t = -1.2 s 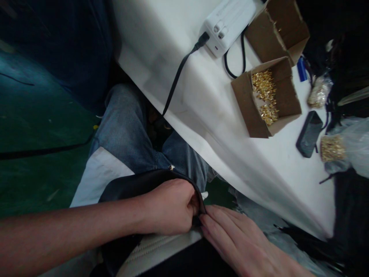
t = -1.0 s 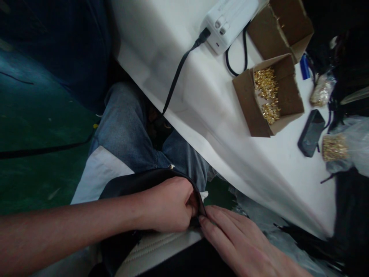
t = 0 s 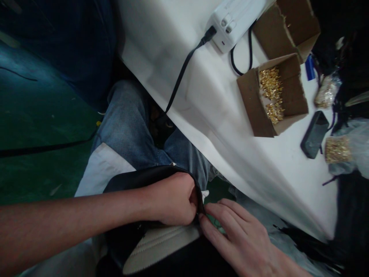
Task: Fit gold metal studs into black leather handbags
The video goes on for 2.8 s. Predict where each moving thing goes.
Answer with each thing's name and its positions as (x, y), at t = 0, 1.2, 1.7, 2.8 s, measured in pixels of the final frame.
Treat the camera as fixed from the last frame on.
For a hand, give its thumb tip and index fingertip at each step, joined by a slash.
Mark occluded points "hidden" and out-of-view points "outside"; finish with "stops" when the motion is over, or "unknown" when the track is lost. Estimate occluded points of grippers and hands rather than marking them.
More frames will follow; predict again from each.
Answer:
right hand: (218, 234)/(198, 223) (212, 236)/(202, 235) (210, 233)/(200, 233) (201, 228)/(197, 231)

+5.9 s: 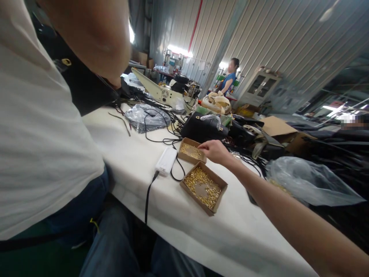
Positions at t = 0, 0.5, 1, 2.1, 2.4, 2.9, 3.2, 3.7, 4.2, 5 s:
right hand: (195, 150)/(195, 151) (185, 155)/(186, 151) (186, 194)/(184, 195) outside outside outside outside outside outside outside

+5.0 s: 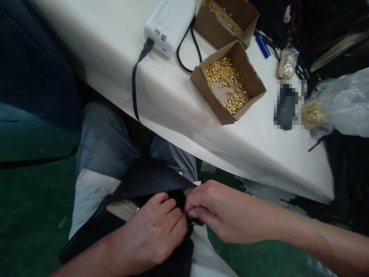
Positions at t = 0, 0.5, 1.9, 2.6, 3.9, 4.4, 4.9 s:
black leather handbag: (137, 217) (137, 216) (135, 218) (149, 239) (179, 236) (188, 229) (185, 228)
left hand: (186, 225)/(181, 230) (187, 223)/(180, 229) (182, 219)/(177, 223) (137, 204)/(149, 200) (138, 206)/(141, 179) (153, 179)/(155, 192) (149, 170)/(152, 175)
right hand: (196, 214)/(202, 228) (197, 213)/(202, 227) (203, 210)/(198, 220) (189, 230)/(200, 232) (236, 192)/(224, 204) unknown

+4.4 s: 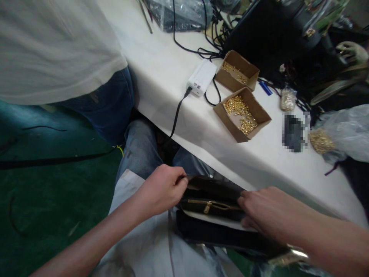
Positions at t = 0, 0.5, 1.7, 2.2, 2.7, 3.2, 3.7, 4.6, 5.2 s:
black leather handbag: (216, 219) (212, 222) (213, 180) (221, 192) (232, 208) (228, 227) (222, 220) (223, 203) (215, 209)
left hand: (186, 179)/(186, 190) (183, 171)/(182, 177) unknown

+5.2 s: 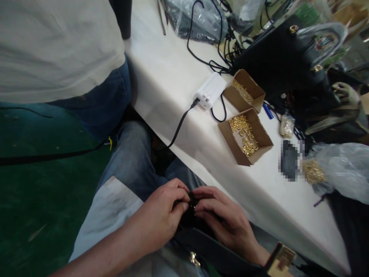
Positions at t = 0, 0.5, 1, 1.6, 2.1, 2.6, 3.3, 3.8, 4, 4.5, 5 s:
black leather handbag: (210, 246) (205, 245) (202, 249) (208, 260) (205, 261) (207, 259) (205, 267) (198, 263) (205, 262) (196, 262) (198, 260)
small gold stud: (194, 207) (192, 208) (190, 212) hidden hidden hidden (190, 222) hidden hidden hidden (184, 218)
left hand: (187, 203)/(193, 214) (186, 205)/(193, 217) (185, 208)/(190, 223) (184, 217)/(191, 232) (185, 222)/(188, 239) (184, 216)/(189, 230) (184, 225)/(184, 240) (164, 244)/(187, 223) (178, 223)/(183, 215) (178, 250)/(193, 199) (182, 235)/(186, 192)
right hand: (201, 209)/(196, 214) (200, 209)/(196, 216) (194, 212)/(192, 212) (198, 221)/(188, 217) (200, 231)/(194, 226) (193, 223)/(189, 218) (197, 229)/(193, 235) (196, 229)/(187, 239) (190, 232)/(182, 236) (184, 229)/(179, 236) (185, 222)/(183, 223)

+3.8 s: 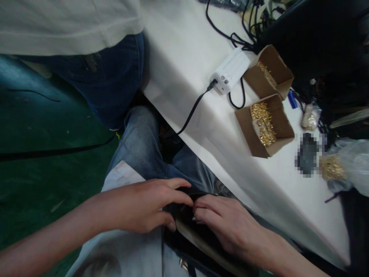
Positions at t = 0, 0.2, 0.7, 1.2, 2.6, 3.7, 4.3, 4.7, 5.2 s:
black leather handbag: (208, 246) (214, 245) (206, 245) (206, 243) (200, 230) (205, 230) (206, 231) (207, 232) (206, 237)
small gold stud: hidden hidden hidden (192, 203) (195, 209) hidden (197, 214) (198, 214) hidden
left hand: (173, 226)/(197, 209) (186, 208)/(192, 202) (187, 233)/(203, 187) (192, 220)/(196, 180) (200, 234)/(187, 210) (199, 234)/(192, 213) (203, 239)/(194, 209) (190, 203)/(205, 207) (190, 203)/(200, 205)
right hand: (206, 215)/(196, 223) (199, 218)/(190, 220) (194, 214)/(188, 220) (194, 208)/(191, 208) (194, 209)/(195, 207) (203, 225)/(194, 218) (210, 231)/(199, 222) (209, 222)/(198, 220) unknown

